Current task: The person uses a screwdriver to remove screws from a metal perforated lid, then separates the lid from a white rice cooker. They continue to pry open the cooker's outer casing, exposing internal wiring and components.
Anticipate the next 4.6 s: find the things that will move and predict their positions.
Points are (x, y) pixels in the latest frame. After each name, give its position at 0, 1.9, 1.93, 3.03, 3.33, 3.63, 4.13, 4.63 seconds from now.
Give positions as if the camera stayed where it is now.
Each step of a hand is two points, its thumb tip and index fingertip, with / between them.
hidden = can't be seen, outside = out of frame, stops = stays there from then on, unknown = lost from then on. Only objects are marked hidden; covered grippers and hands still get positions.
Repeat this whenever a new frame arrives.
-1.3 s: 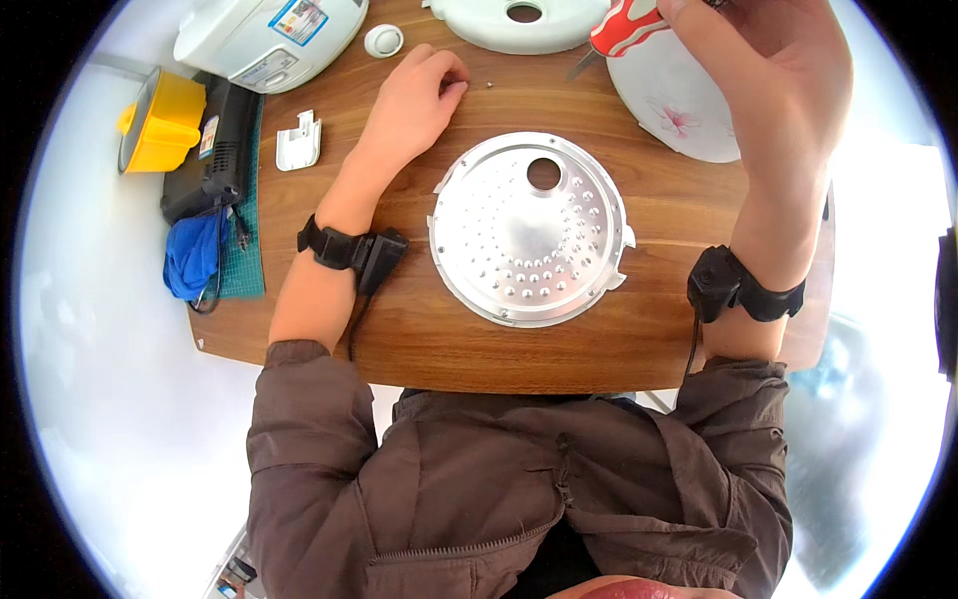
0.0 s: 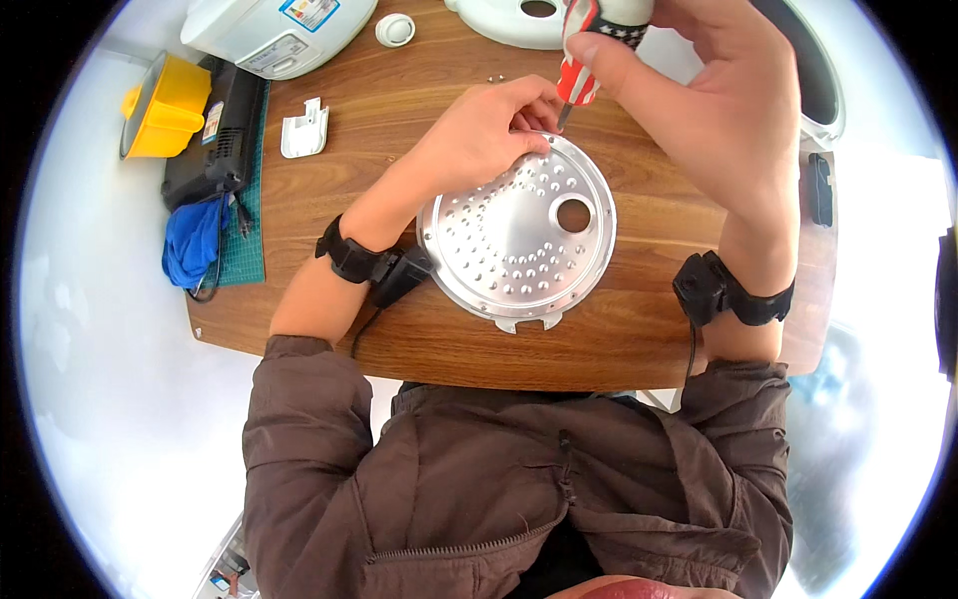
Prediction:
flag-patterned screwdriver: (593, 48) (574, 113) (575, 106) (571, 93) (568, 96) (543, 96) (555, 101) (555, 85)
right hand: (591, 40)/outside (588, 133)/(522, 63) (586, 116)/(523, 54) (568, 93)/(527, 6) (588, 44)/outside (547, 77)/(525, 26) (558, 81)/(530, 29) (545, 64)/(517, 13)

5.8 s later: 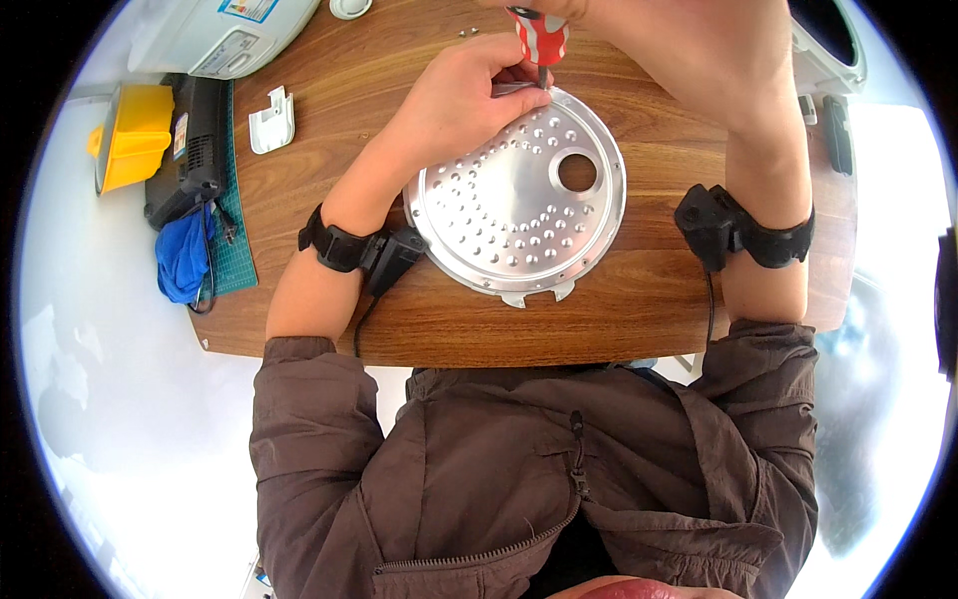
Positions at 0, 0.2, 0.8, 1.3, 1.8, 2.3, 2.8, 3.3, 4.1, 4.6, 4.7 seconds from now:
flag-patterned screwdriver: (542, 30) (544, 22) (550, 20) (556, 20) (529, 24) (535, 27) (532, 24) (538, 23) (524, 25) (521, 47) (528, 38)

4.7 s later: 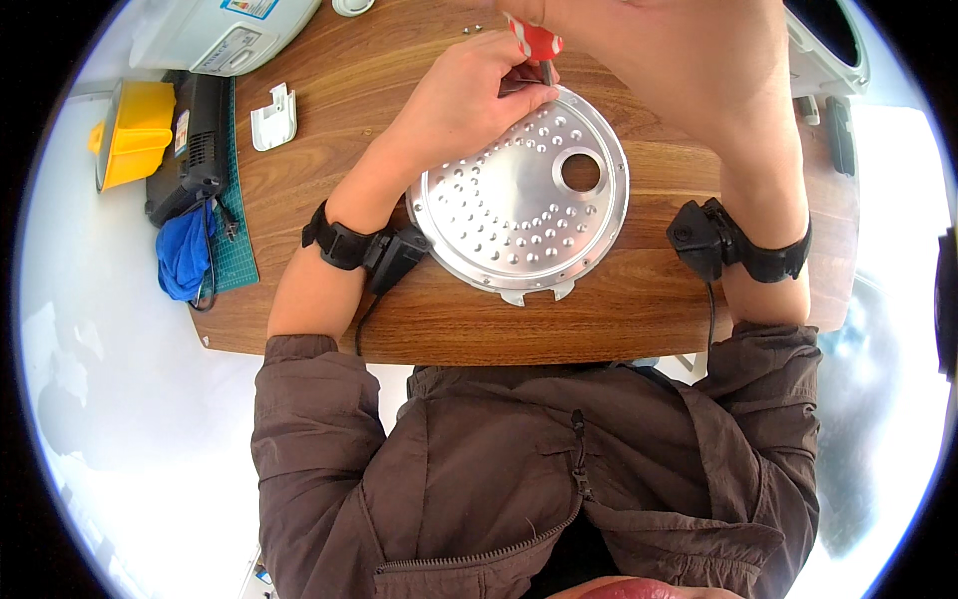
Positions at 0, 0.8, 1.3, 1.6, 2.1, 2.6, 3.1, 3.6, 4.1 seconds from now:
small metal screw: (549, 85) (547, 85) (546, 85) (548, 84) hidden hidden hidden hidden (466, 33)
left hand: (551, 94)/(542, 80) (552, 94)/(541, 81) (554, 96)/(545, 81) (550, 95)/(543, 80) (554, 90)/(549, 66) (547, 78)/(538, 67) (469, 21)/(465, 7) (464, 36)/(464, 18) (458, 31)/(459, 15)

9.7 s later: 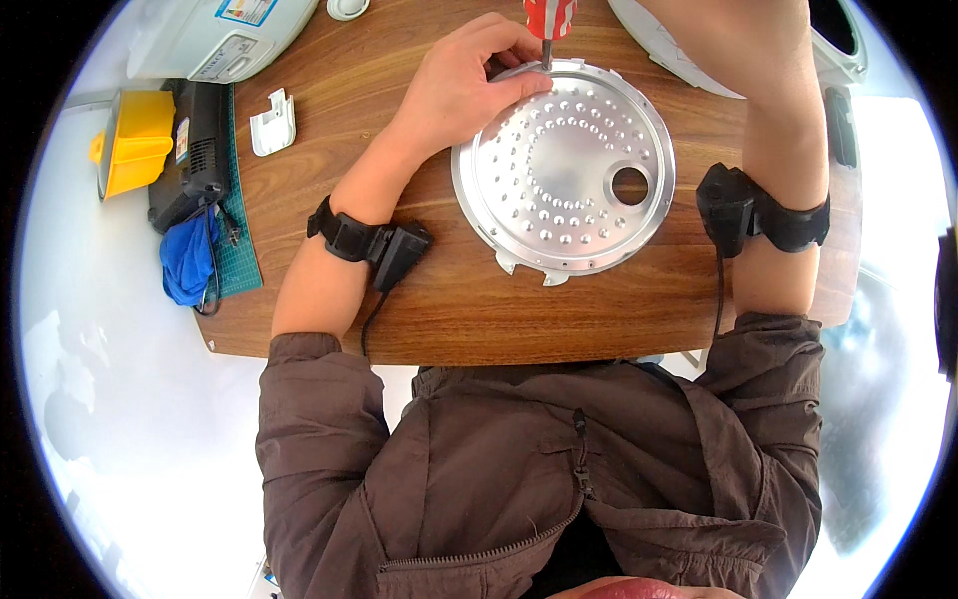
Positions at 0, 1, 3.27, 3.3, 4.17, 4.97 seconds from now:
flag-patterned screwdriver: (549, 15) outside outside outside outside outside
small metal screw: (545, 70) (552, 69) (629, 67) (631, 68) (609, 68) (623, 70)
left hand: (548, 85)/(534, 58) (528, 46)/outside outside outside outside outside
right hand: outside outside (481, 240)/(509, 222) stops

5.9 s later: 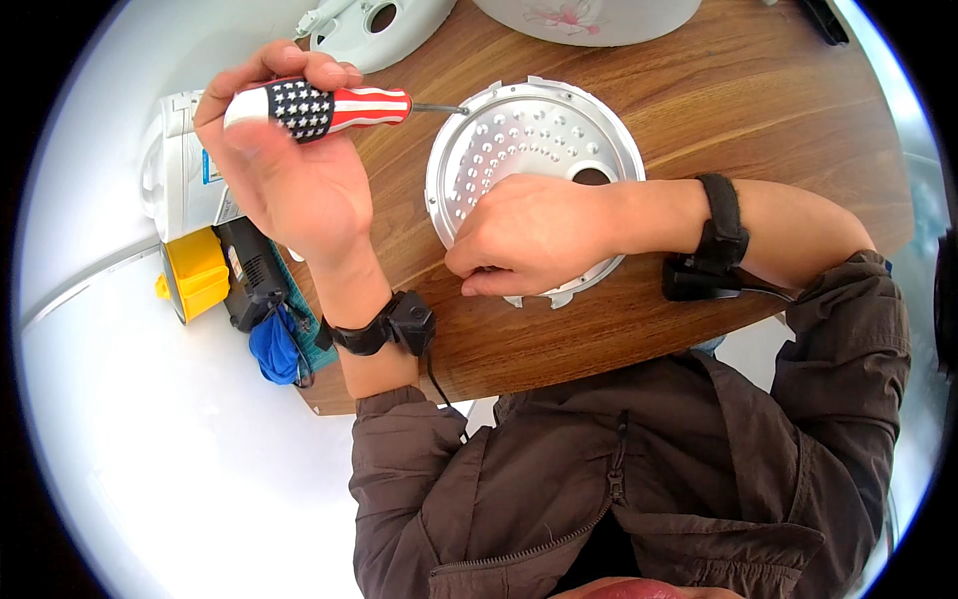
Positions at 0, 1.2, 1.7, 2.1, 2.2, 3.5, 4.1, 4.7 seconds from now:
flag-patterned screwdriver: (326, 109) (333, 81) (317, 84) (340, 69) (304, 76) (254, 21) (275, 36) (268, 53)
perforated metal lid: (534, 189) (537, 191) (532, 192) (532, 192) (532, 192) (532, 192) (532, 192) (510, 199)
small metal screw: (465, 111) (469, 111) (452, 117) (424, 126) (424, 126) (424, 126) (424, 126) hidden
left hand: (227, 143)/(246, 57) (306, 92)/(269, 19) (362, 46)/(343, 40) (414, 43)/(333, 10) (419, 46)/(334, 9) (371, 102)/(367, 89) (375, 108)/(365, 97) (449, 132)/(448, 99)
right hand: (478, 288)/(497, 264) (480, 291)/(499, 265) (452, 288)/(455, 275) (284, 42)/(230, 7) (280, 48)/(218, 15) unknown

